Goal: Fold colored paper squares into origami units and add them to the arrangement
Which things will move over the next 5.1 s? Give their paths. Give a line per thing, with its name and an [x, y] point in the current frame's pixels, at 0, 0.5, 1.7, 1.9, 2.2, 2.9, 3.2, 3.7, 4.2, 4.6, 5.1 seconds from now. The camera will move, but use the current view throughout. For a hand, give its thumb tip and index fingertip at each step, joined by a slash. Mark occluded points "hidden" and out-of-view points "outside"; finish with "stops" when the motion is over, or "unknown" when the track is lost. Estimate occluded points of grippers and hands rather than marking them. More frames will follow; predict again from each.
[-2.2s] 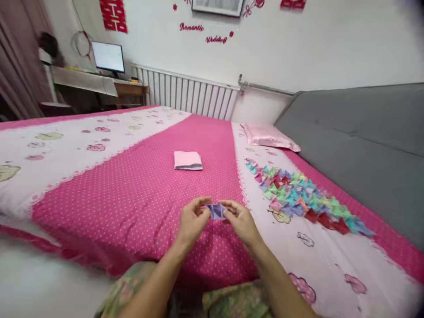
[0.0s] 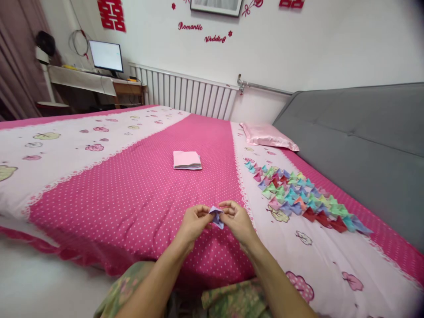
purple origami boat: [216, 216] [212, 212] [219, 215] [218, 215] [215, 215] [205, 209] [204, 211] [203, 211] [205, 204] [258, 197] [384, 237]
left hand: [219, 213]/[216, 214] [213, 207]/[210, 210] [216, 206]/[222, 204] [214, 205]/[221, 204] [214, 206]/[222, 205] [202, 198]/[212, 197] [197, 194]/[214, 200] [193, 192]/[213, 200] [197, 192]/[211, 200] [212, 204]/[201, 195] [216, 210]/[203, 195]
right hand: [217, 213]/[219, 206] [220, 213]/[217, 214] [217, 214]/[215, 212] [218, 214]/[215, 212] [218, 214]/[215, 216] [218, 216]/[214, 202] [220, 219]/[213, 209] [210, 222]/[206, 216] [211, 214]/[209, 213] [266, 204]/[264, 204] [401, 243]/[393, 241]

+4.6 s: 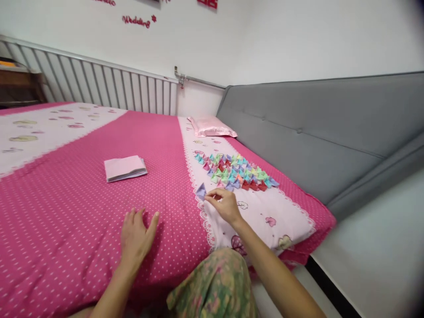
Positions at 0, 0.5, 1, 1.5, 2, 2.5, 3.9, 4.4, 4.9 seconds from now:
purple origami boat: [201, 192] [284, 190] [285, 191] [285, 196] [285, 196] [285, 196] hidden hidden hidden
left hand: [157, 214]/[146, 208] [164, 219]/[149, 208] [164, 219]/[149, 208] [159, 233]/[151, 218] [124, 251]/[114, 232] unknown
right hand: [207, 196]/[206, 196] [290, 191]/[287, 191] [291, 192]/[290, 187] [271, 239]/[282, 219] [259, 254]/[273, 225] [255, 252]/[272, 224] unknown

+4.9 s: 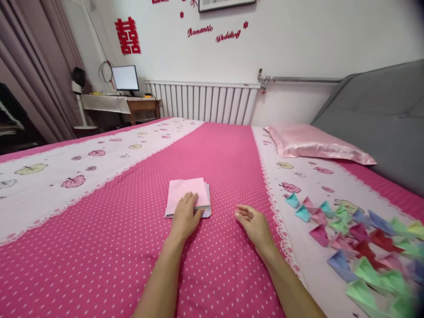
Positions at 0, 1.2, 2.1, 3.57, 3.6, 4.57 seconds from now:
pink paper square: [187, 194] [188, 195] [236, 219] [239, 220] [238, 220] [236, 222]
left hand: [201, 208]/[197, 194] [200, 206]/[198, 196] [260, 255]/[254, 228] [246, 245]/[248, 224] [246, 246]/[247, 224] [253, 246]/[241, 221]
right hand: [236, 213]/[236, 207] [234, 214]/[234, 209] [235, 208]/[230, 194] [223, 218]/[214, 208] [222, 219]/[213, 210] [233, 211]/[233, 200]

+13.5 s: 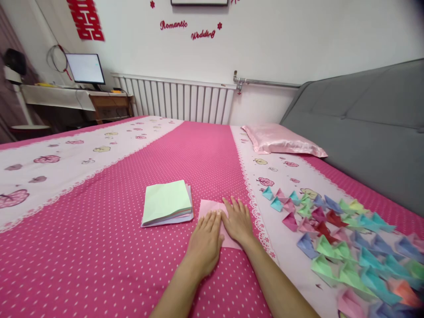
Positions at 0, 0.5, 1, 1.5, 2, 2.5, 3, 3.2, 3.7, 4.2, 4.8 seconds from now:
left hand: [221, 235]/[221, 215] [221, 237]/[211, 217] [221, 237]/[212, 217] unknown

